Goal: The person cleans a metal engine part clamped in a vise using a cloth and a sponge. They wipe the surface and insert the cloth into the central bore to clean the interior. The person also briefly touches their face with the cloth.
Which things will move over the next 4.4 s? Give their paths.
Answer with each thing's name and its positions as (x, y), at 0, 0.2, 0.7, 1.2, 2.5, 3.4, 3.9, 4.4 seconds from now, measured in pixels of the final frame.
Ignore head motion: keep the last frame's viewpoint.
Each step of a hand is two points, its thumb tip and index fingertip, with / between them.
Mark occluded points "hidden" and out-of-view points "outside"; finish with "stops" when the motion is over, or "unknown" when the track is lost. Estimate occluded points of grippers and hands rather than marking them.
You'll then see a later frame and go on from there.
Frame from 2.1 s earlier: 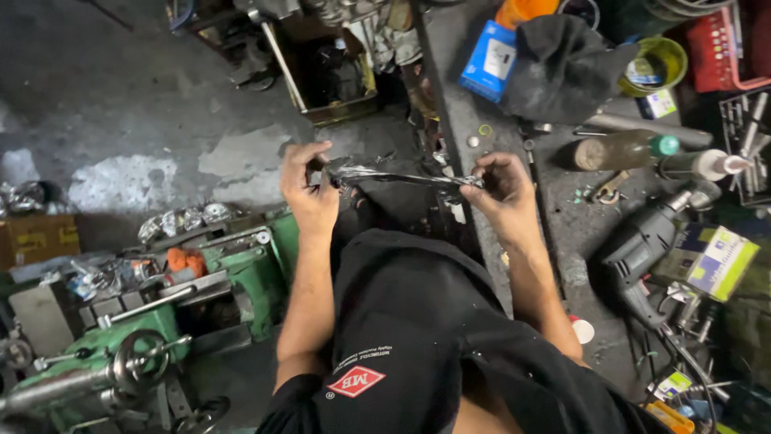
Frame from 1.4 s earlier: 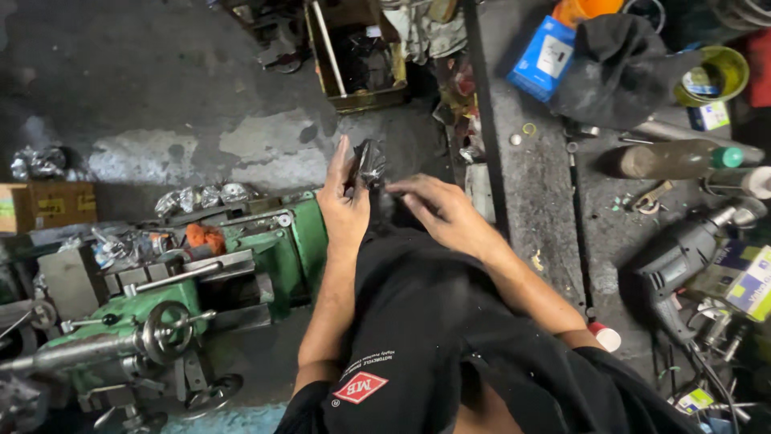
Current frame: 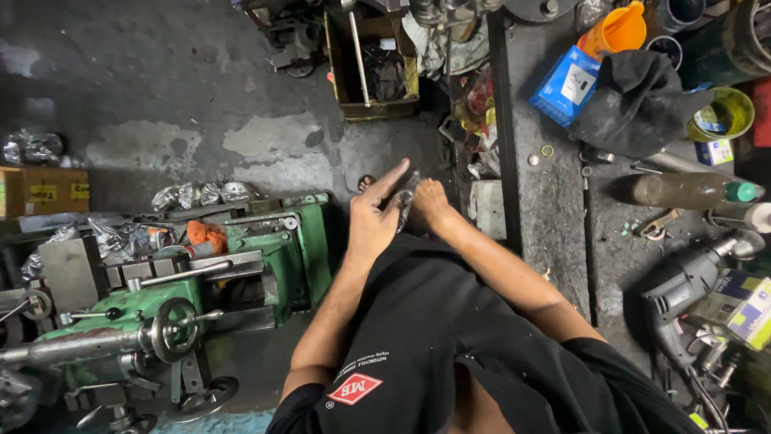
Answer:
black plastic bag: (407, 199) (410, 197) (400, 192) (399, 175) (397, 162) (443, 165) (493, 214) (525, 208)
round orange biscuit: hidden hidden hidden (458, 142) (427, 280) (485, 258) (601, 237) (611, 231)
left hand: (403, 194)/(403, 164) (407, 196)/(408, 165) (389, 184)/(393, 158) (345, 167)/(350, 142) (370, 133)/(380, 108) (437, 122)/(446, 106) (503, 143)/(498, 157) (531, 152)/(539, 141)
right hand: (406, 206)/(409, 199) (406, 208)/(404, 192) (414, 216)/(412, 210) (472, 152)/(462, 142) (438, 181)/(367, 191) (612, 179)/(558, 152) (688, 241)/(662, 219) (712, 230)/(685, 205)

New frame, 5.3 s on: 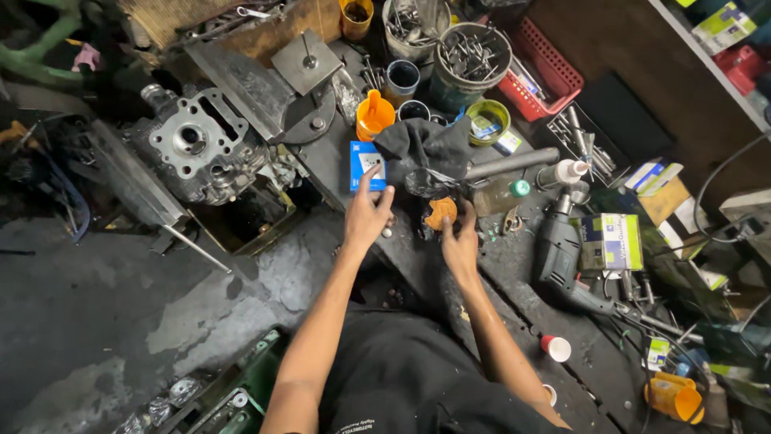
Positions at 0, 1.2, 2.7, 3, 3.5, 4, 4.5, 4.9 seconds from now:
round orange biscuit: (441, 213) (461, 235) stops
long-stemmed engine valve: (189, 136) (189, 136) (189, 136) (189, 136) (248, 170) (256, 171) (247, 173) (249, 176)
left hand: (391, 191)/(378, 167) (381, 308)/(373, 300) (247, 248)/(254, 241) (250, 224)/(271, 213) (263, 206)/(275, 204) (262, 214)/(273, 205) (264, 217)/(275, 220) (259, 218)/(274, 214)
right hand: (447, 219)/(465, 200) (475, 285)/(473, 281) (281, 230)/(281, 229) (279, 192)/(279, 185) (268, 183)/(261, 183) (269, 185)/(256, 188) (267, 187)/(262, 184) (270, 196)/(256, 203)

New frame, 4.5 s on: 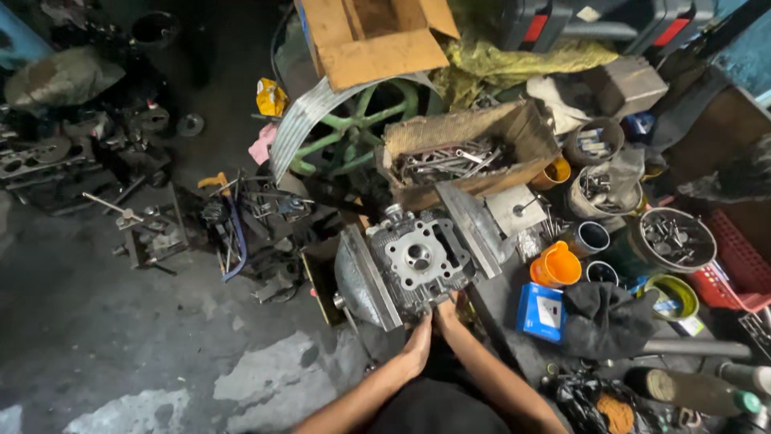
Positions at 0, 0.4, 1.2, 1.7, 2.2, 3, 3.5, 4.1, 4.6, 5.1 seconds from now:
long-stemmed engine valve: (416, 253) (416, 255) (416, 260) (417, 258) (417, 257) (417, 259) (417, 257) (423, 269) (424, 264) (421, 262)
left hand: (427, 301)/(423, 306) (424, 300)/(427, 301) (428, 294)/(433, 295) (427, 294)/(434, 294) (426, 302)/(430, 305) (430, 300)/(431, 298) (429, 301)/(410, 301) unknown
right hand: (441, 275)/(431, 269) (435, 283)/(415, 283) (435, 287)/(424, 282) (437, 279)/(421, 276) (433, 288)/(426, 281) (434, 287)/(414, 288) (434, 283)/(424, 281) (451, 301)/(438, 295) (445, 301)/(437, 295) (441, 297)/(423, 296)

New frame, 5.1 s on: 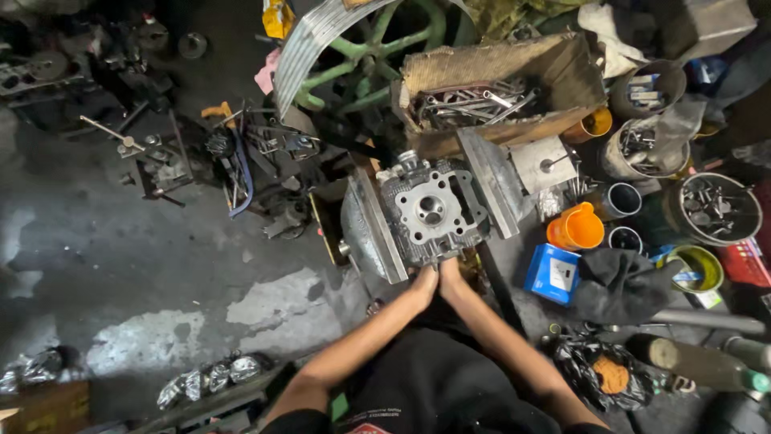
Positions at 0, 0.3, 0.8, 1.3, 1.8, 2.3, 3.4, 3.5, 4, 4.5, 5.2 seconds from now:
long-stemmed engine valve: (429, 205) (433, 209) (435, 204) (438, 196) (439, 200) (445, 202) (439, 200) (438, 200) (439, 201) (446, 199) (437, 200)
left hand: (432, 249)/(430, 251) (433, 247)/(434, 249) (437, 251)/(440, 253) (444, 256)/(452, 256) (446, 258)/(456, 256) (453, 251)/(463, 247) (445, 257)/(451, 249) (448, 255)/(454, 248) (450, 248)/(457, 242) stops
right hand: (445, 242)/(427, 239) (449, 251)/(434, 244) (452, 242)/(435, 237) (455, 227)/(444, 222) (449, 237)/(444, 228) (460, 237)/(456, 227) (449, 240)/(442, 237) (444, 236)/(440, 233) (453, 229)/(448, 221) stops

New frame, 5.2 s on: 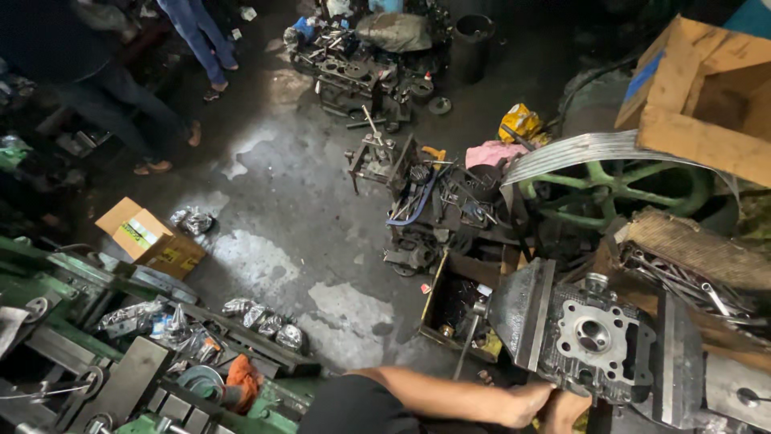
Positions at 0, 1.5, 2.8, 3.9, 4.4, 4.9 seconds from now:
long-stemmed engine valve: (589, 329) (620, 321) (611, 320) (621, 320) stops
left hand: (569, 382)/(571, 385) (565, 354)/(566, 368) (558, 363)/(560, 371) (548, 362)/(553, 373) (538, 367)/(536, 372) (486, 349)/(491, 362)
right hand: (588, 363)/(584, 352) (574, 369)/(558, 351) (556, 375)/(546, 358) (564, 352)/(572, 350) (566, 361)/(558, 351) (536, 401)/(549, 404)

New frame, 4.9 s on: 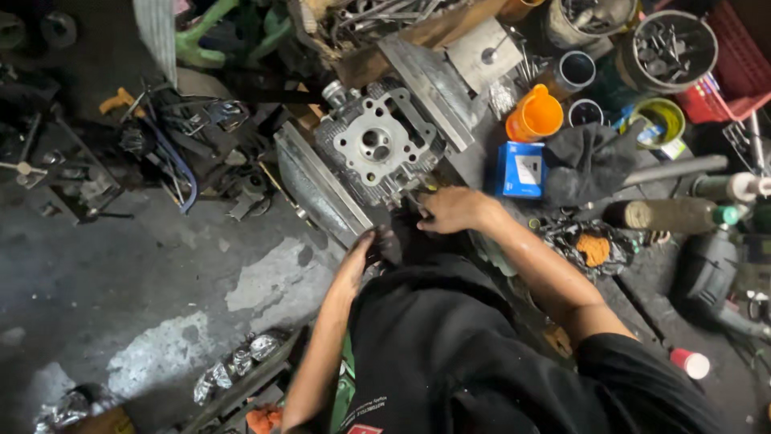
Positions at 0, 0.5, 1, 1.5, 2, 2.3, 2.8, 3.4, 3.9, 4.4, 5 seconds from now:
dark grey cloth: (590, 163) (590, 163) (590, 163) (590, 163) (590, 163) (590, 163) (590, 163) (590, 163) (590, 163) (590, 163) (686, 168)
small blue cardboard box: (520, 170) (520, 170) (520, 170) (520, 170) (520, 170) (520, 170) (520, 170) (520, 170) (520, 170) (520, 170) (564, 161)
short dark metal rod: (417, 205) (404, 201) (407, 227) (499, 105) (509, 118) stops
long-stemmed engine valve: (372, 139) (372, 139) (372, 139) (372, 139) (372, 139) (372, 139) (390, 153) (383, 156) (377, 153) (226, 296) (420, 335)
left hand: (366, 232)/(381, 229) (362, 237)/(375, 233) (363, 236)/(379, 227) (377, 231)/(390, 226) (381, 244)/(408, 241) (389, 161)/(390, 145) (395, 179)/(403, 144) (391, 182)/(400, 149) (384, 167)/(391, 143) (225, 299)/(222, 257) (391, 324)/(410, 282)
right hand: (422, 226)/(430, 213) (404, 218)/(415, 215) (410, 240)/(415, 239) (483, 131)/(498, 116) (471, 147)/(470, 130) (449, 167)/(420, 170) (440, 177)/(416, 177) (444, 174)/(423, 170) (449, 165)/(425, 168) (532, 183)/(562, 166) outside/(763, 147)

